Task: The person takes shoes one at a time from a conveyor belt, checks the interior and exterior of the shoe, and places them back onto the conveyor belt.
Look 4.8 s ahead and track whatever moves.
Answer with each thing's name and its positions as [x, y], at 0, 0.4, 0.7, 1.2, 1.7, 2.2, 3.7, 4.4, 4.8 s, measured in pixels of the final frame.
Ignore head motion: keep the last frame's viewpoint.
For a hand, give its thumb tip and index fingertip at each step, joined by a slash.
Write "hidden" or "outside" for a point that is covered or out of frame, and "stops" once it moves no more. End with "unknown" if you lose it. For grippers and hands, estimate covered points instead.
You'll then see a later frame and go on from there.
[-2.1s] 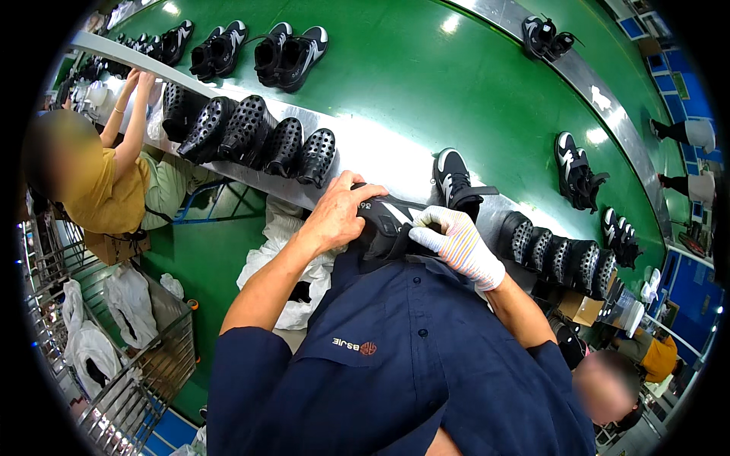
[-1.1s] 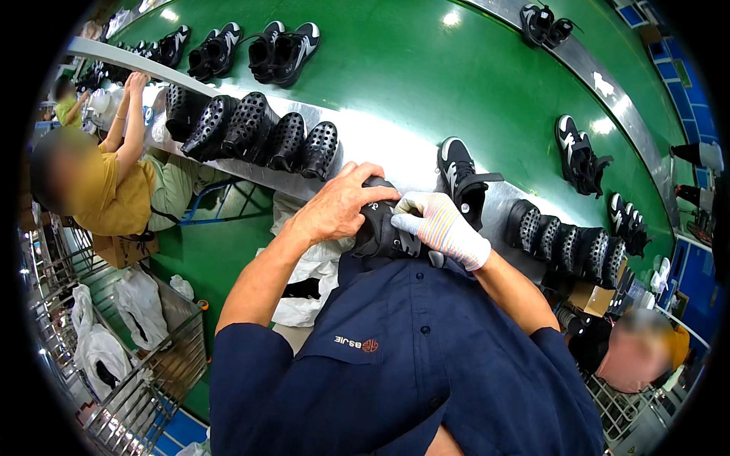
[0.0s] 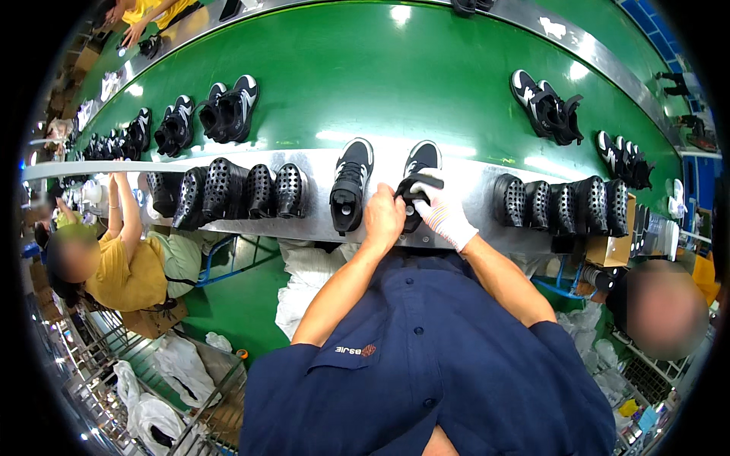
black and white sneaker: [350, 184] [350, 184] [350, 184] [350, 184] [350, 184] [350, 184] [350, 184] [347, 178] [332, 127]
black and white sneaker: [420, 182] [423, 177] [420, 179] [415, 178] [416, 182] [412, 183] [419, 180] [380, 176] [365, 132]
black and white sneaker: [533, 103] [533, 103] [533, 103] [533, 103] [533, 103] [533, 103] [533, 103] [533, 103] [516, 91]
black and white sneaker: [559, 112] [559, 112] [559, 112] [559, 112] [559, 112] [559, 112] [559, 112] [559, 112] [546, 99]
left hand: [400, 199]/[392, 194] [408, 209]/[411, 196] [403, 208]/[410, 200] [404, 206]/[393, 210] [398, 206]/[395, 216] [399, 206]/[396, 216] [413, 207]/[414, 198] [373, 235]/[380, 213] [370, 170]/[358, 160]
right hand: [416, 203]/[416, 195] [420, 211]/[433, 200] [409, 208]/[419, 214] [400, 213]/[406, 215] [400, 171]/[402, 189] [402, 189]/[406, 197] [421, 213]/[430, 204] [390, 200]/[398, 196] [524, 133]/[533, 114]

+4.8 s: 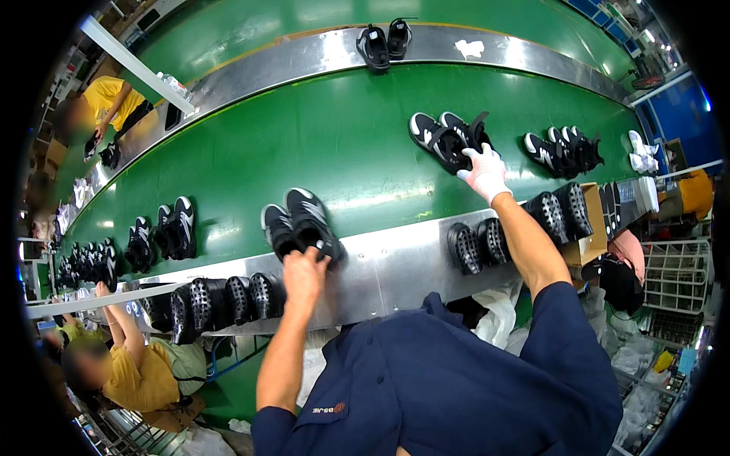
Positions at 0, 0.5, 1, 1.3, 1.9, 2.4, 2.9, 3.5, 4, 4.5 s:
black and white sneaker: [281, 233] [198, 230] stops
black and white sneaker: [313, 226] [220, 221] stops
black and white sneaker: [437, 142] [409, 152] [340, 269] [333, 277] stops
black and white sneaker: [469, 138] [441, 144] [375, 260] [375, 265] [382, 267] [374, 263] [375, 262] [388, 252] [389, 250] [386, 256]
black perforated shoe insert: hidden hidden hidden [495, 242] [495, 244] [433, 285] [398, 287] hidden hidden hidden
left hand: [325, 261]/[313, 255] [267, 241]/[255, 226] [352, 278]/[344, 257] [372, 271]/[361, 256] [374, 272]/[367, 242] [426, 264]/[426, 245] [376, 266]/[369, 255] [392, 271]/[369, 235] [345, 301]/[323, 292] [324, 301]/[309, 292]
right hand: [460, 175]/[464, 153] [426, 183]/[436, 180] [386, 301]/[386, 284] [492, 266]/[511, 256] [497, 264]/[511, 257] [443, 300]/[445, 305] [406, 296]/[423, 291] [399, 270]/[411, 259] [405, 257]/[408, 251] [404, 277]/[422, 267]

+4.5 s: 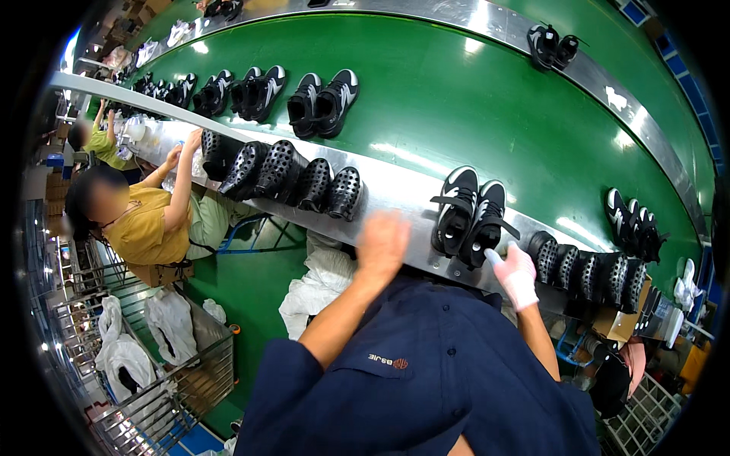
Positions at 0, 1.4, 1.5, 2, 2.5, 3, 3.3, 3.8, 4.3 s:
black and white sneaker: [455, 210] [457, 204] [457, 203] [455, 204] [437, 206] [438, 200] [439, 207] [429, 182] [346, 98]
black and white sneaker: [485, 221] [485, 221] [485, 221] [485, 221] [485, 221] [485, 221] [485, 221] [462, 195] [382, 100]
left hand: [405, 228]/[396, 212] [459, 233]/[461, 222] [454, 231]/[460, 216] [455, 231]/[458, 222] [442, 227]/[448, 211] [439, 214]/[447, 208] [425, 242]/[430, 228] [439, 234]/[434, 222] [384, 145]/[382, 126]
right hand: [485, 250]/[501, 251] [450, 278]/[471, 283] [458, 280]/[477, 282] [462, 250]/[469, 250] [445, 235]/[451, 232] [441, 236]/[445, 237] [454, 246]/[466, 256] [470, 232]/[473, 225] [552, 99]/[566, 75]

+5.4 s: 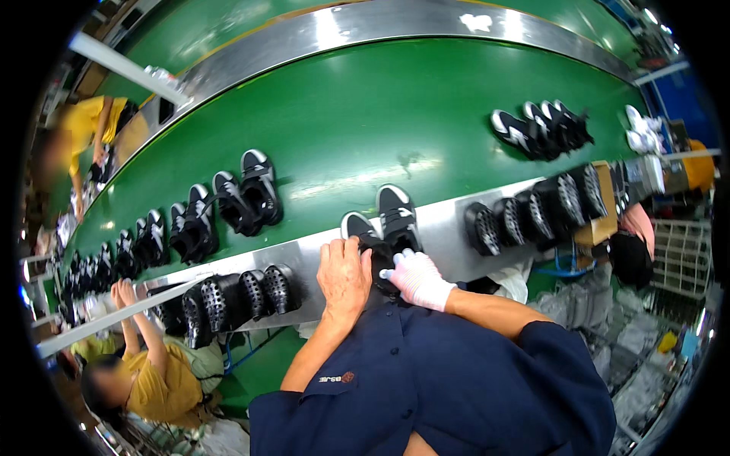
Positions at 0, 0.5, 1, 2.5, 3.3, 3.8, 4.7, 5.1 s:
black and white sneaker: [365, 243] [366, 258] [368, 259] [368, 259] [368, 259] [368, 259] [373, 243] [370, 250]
black and white sneaker: [399, 221] [413, 239] [413, 239] [417, 226] [406, 246] stops
black perforated shoe insert: [509, 221] [509, 221] [525, 229] hidden hidden hidden hidden hidden
black perforated shoe insert: hidden hidden hidden [252, 303] [252, 303] [342, 280] [400, 271] hidden
left hand: [368, 257]/[357, 237] [397, 251]/[387, 245] [448, 266]/[441, 243] [413, 246]/[397, 214] [279, 309]/[268, 311] [354, 309]/[330, 297] [387, 255]/[383, 249] [371, 260]/[359, 233]
right hand: [400, 284]/[394, 277] [501, 243]/[522, 234] [518, 255]/[532, 246] [430, 242]/[435, 235] [417, 280]/[429, 274] [356, 297]/[352, 285] [405, 273]/[418, 268] [394, 269]/[403, 254]

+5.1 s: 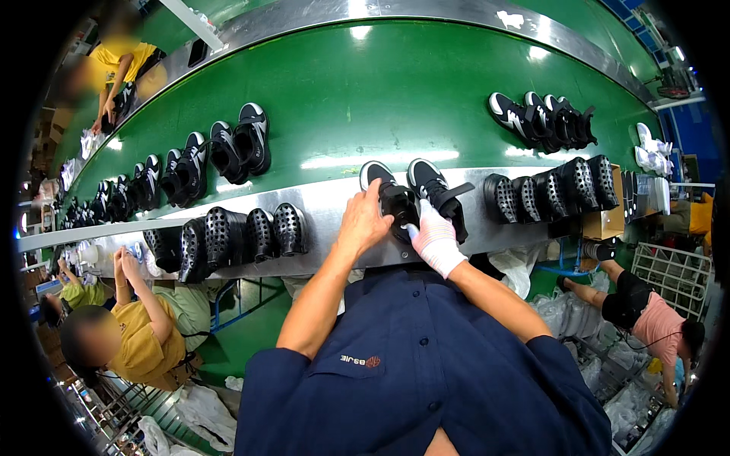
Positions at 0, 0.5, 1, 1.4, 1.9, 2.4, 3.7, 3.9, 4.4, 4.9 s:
black and white sneaker: [388, 199] [383, 195] [380, 196] [375, 206] [379, 242] [381, 250] [380, 271] [380, 269] [337, 216] [337, 216]
black and white sneaker: [437, 199] [437, 199] [437, 199] [437, 199] [437, 199] [437, 199] [437, 199] [437, 199] [425, 199] [410, 199]
left hand: [387, 212]/[378, 183] [381, 213]/[374, 187] [380, 221]/[380, 213] [367, 239]/[349, 229] [351, 267]/[346, 231] [352, 265]/[353, 228] [352, 275]/[367, 230] [351, 273]/[350, 225] [379, 236]/[371, 234] [407, 222]/[398, 229]
right hand: [408, 226]/[419, 212] [396, 211]/[410, 207] [387, 222]/[403, 215] [377, 233]/[386, 226] [403, 270]/[393, 256] [406, 287]/[399, 278] [371, 269]/[377, 259] [376, 252]/[382, 240] [432, 224]/[440, 218] [402, 232]/[413, 235]

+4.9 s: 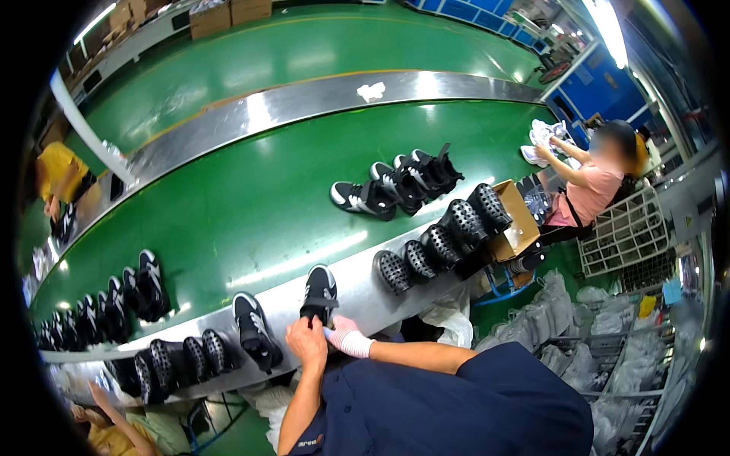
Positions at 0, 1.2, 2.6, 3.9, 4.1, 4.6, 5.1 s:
black and white sneaker: [257, 331] [257, 331] [257, 331] [257, 331] [251, 324] [269, 316] [270, 316]
black and white sneaker: [318, 296] [321, 303] [319, 303] [322, 303] [310, 305] [293, 304] [293, 305]
left hand: [318, 318]/[314, 326] [313, 316]/[318, 326] [309, 319]/[317, 328] [315, 339]/[312, 330] [281, 359]/[279, 347] [310, 344]/[307, 333] [308, 345]/[308, 332]
right hand: [320, 327]/[333, 326] [308, 301]/[315, 302] [330, 312]/[334, 320] [340, 318]/[349, 316] [327, 319]/[337, 319] [306, 323]/[308, 316] [314, 318]/[312, 308]

